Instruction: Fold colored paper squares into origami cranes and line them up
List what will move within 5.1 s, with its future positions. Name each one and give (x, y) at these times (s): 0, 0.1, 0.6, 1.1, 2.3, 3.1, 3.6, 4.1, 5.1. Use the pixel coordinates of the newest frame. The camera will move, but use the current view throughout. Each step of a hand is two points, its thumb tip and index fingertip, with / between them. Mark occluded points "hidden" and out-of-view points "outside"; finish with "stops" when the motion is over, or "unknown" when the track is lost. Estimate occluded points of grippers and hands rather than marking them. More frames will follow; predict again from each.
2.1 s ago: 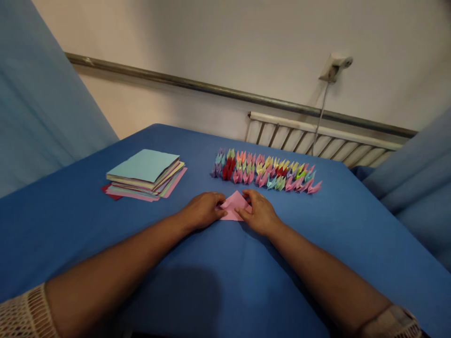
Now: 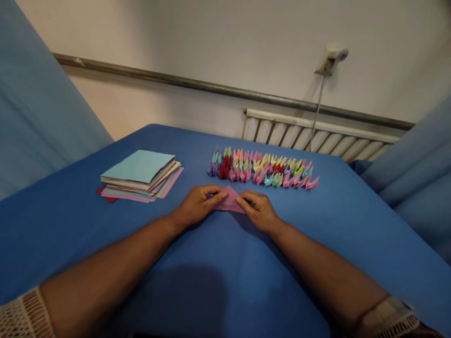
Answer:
pink origami paper square: (230, 201) (230, 200) (229, 200) (230, 201) (223, 193) (222, 194) (224, 191) (227, 194) (225, 199)
left hand: (227, 195)/(228, 200) (227, 196)/(229, 199) (227, 196)/(227, 201) (228, 200)/(227, 198) (197, 191)/(198, 184) (213, 224)/(202, 200) (235, 211)/(233, 192) (231, 227)/(231, 199) (217, 203)/(221, 186)
right hand: (237, 200)/(236, 208) (235, 201)/(235, 207) (234, 203)/(237, 210) (237, 200)/(241, 209) (225, 222)/(222, 202) (225, 221)/(222, 203) (228, 216)/(224, 201) (250, 211)/(248, 211) (235, 215)/(231, 213)

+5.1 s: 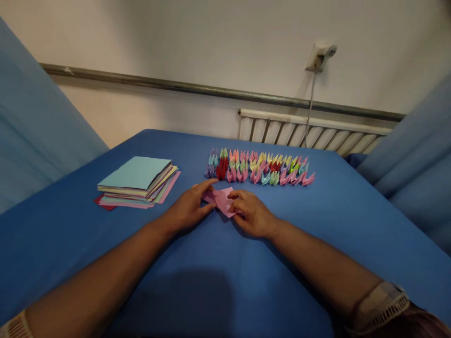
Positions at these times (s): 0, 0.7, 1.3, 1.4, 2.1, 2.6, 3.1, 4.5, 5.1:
pink origami paper square: (223, 201) (223, 223) (226, 211) (223, 208) (225, 206) (226, 206) (228, 201) (230, 204) (222, 197)
left hand: (215, 205)/(219, 188) (206, 214)/(216, 201) (207, 214)/(214, 213) (208, 214)/(214, 213) (217, 213)/(210, 194) (217, 211)/(210, 211) (221, 204)/(218, 206) (220, 207)/(216, 211) (214, 202)/(217, 198)
right hand: (234, 216)/(229, 214) (238, 208)/(233, 196) (236, 204)/(232, 201) (232, 217)/(231, 207) (232, 213)/(237, 199) (229, 214)/(233, 194) (233, 202)/(240, 208) (235, 201)/(242, 208) (221, 227)/(218, 207)

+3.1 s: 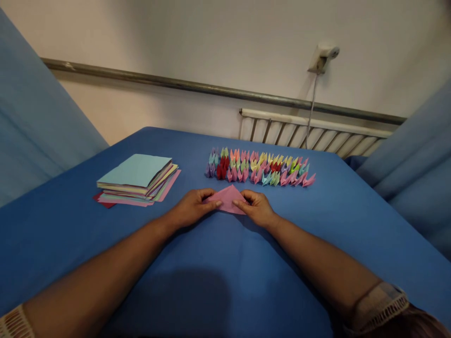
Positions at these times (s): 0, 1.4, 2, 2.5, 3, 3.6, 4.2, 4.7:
pink origami paper square: (228, 200) (231, 204) (222, 196) (222, 198) (222, 199) (226, 195) (226, 198) (222, 191)
left hand: (222, 203)/(219, 205) (220, 206)/(217, 210) (214, 201)/(217, 197) (237, 232)/(235, 199) (216, 241)/(202, 213) (237, 225)/(230, 197) (237, 229)/(234, 201) (230, 229)/(228, 198)
right hand: (233, 202)/(240, 208) (236, 201)/(242, 208) (221, 226)/(219, 206) (221, 234)/(217, 208) (219, 235)/(217, 208) (222, 234)/(227, 202) (240, 222)/(252, 201) (223, 204)/(222, 190)

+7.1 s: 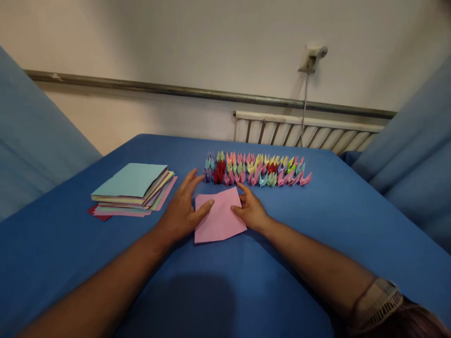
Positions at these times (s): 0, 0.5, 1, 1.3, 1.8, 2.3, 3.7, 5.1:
pink origami paper square: (220, 216) (226, 211) (224, 202) (223, 203) (219, 201) (219, 205) (220, 202) (218, 209)
left hand: (215, 204)/(207, 178) (211, 227)/(222, 212) (217, 221)/(219, 204) (209, 213)/(211, 203) (234, 240)/(232, 203) (228, 237)/(215, 206) (213, 210)/(218, 206) (206, 219)/(207, 217)
right hand: (231, 208)/(236, 184) (244, 202)/(237, 190) (238, 204)/(233, 201) (238, 201)/(239, 202) (222, 222)/(220, 201) (220, 228)/(227, 200) (230, 218)/(226, 211) (233, 217)/(231, 212)

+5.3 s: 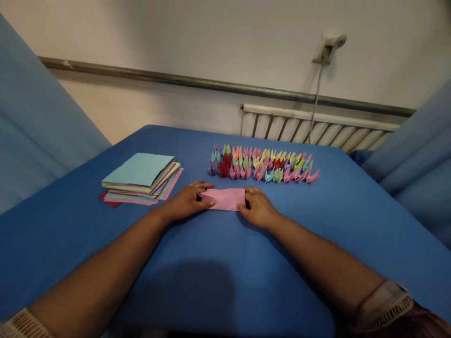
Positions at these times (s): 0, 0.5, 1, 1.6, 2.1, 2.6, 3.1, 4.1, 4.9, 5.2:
pink origami paper square: (224, 199) (227, 200) (223, 198) (226, 199) (224, 199) (226, 199) (226, 190) (227, 193) (233, 202) (232, 199)
left hand: (215, 204)/(214, 195) (216, 201)/(213, 184) (237, 234)/(236, 200) (222, 204)/(211, 186) (209, 197)/(211, 183) (216, 205)/(216, 185) (217, 193)/(217, 184) (223, 200)/(222, 195) (228, 205)/(228, 196) (226, 202)/(221, 200)
right hand: (239, 205)/(241, 207) (241, 208)/(241, 184) (223, 232)/(223, 201) (233, 205)/(243, 187) (234, 205)/(240, 186) (234, 207)/(239, 190) (238, 194)/(241, 183) (234, 202)/(233, 195) (230, 208)/(228, 208) (228, 223)/(223, 207)

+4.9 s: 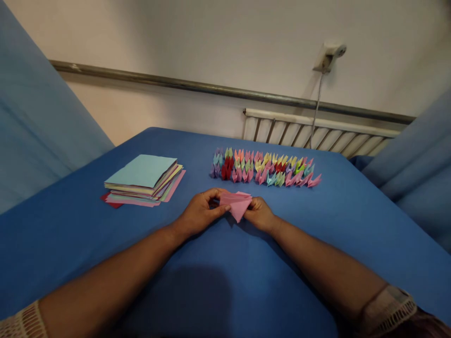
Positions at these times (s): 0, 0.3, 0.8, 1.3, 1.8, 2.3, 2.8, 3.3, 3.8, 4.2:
pink origami paper square: (236, 205) (235, 202) (237, 197) (230, 207) (234, 197) (229, 193) stops
left hand: (231, 207)/(231, 199) (229, 204)/(224, 202) (231, 207)/(225, 203) (228, 202)/(224, 193) (230, 206)/(235, 200) (224, 203)/(229, 193) (228, 204)/(232, 197) (227, 203)/(228, 198) (227, 198)/(224, 198) (226, 197)/(218, 190)
right hand: (233, 210)/(230, 211) (230, 225)/(226, 210) (233, 205)/(227, 199) (233, 204)/(236, 207) (239, 194)/(238, 196) (238, 200)/(233, 195) (236, 206)/(236, 196) (235, 208)/(232, 200) (236, 202)/(238, 203) (234, 205)/(240, 186)

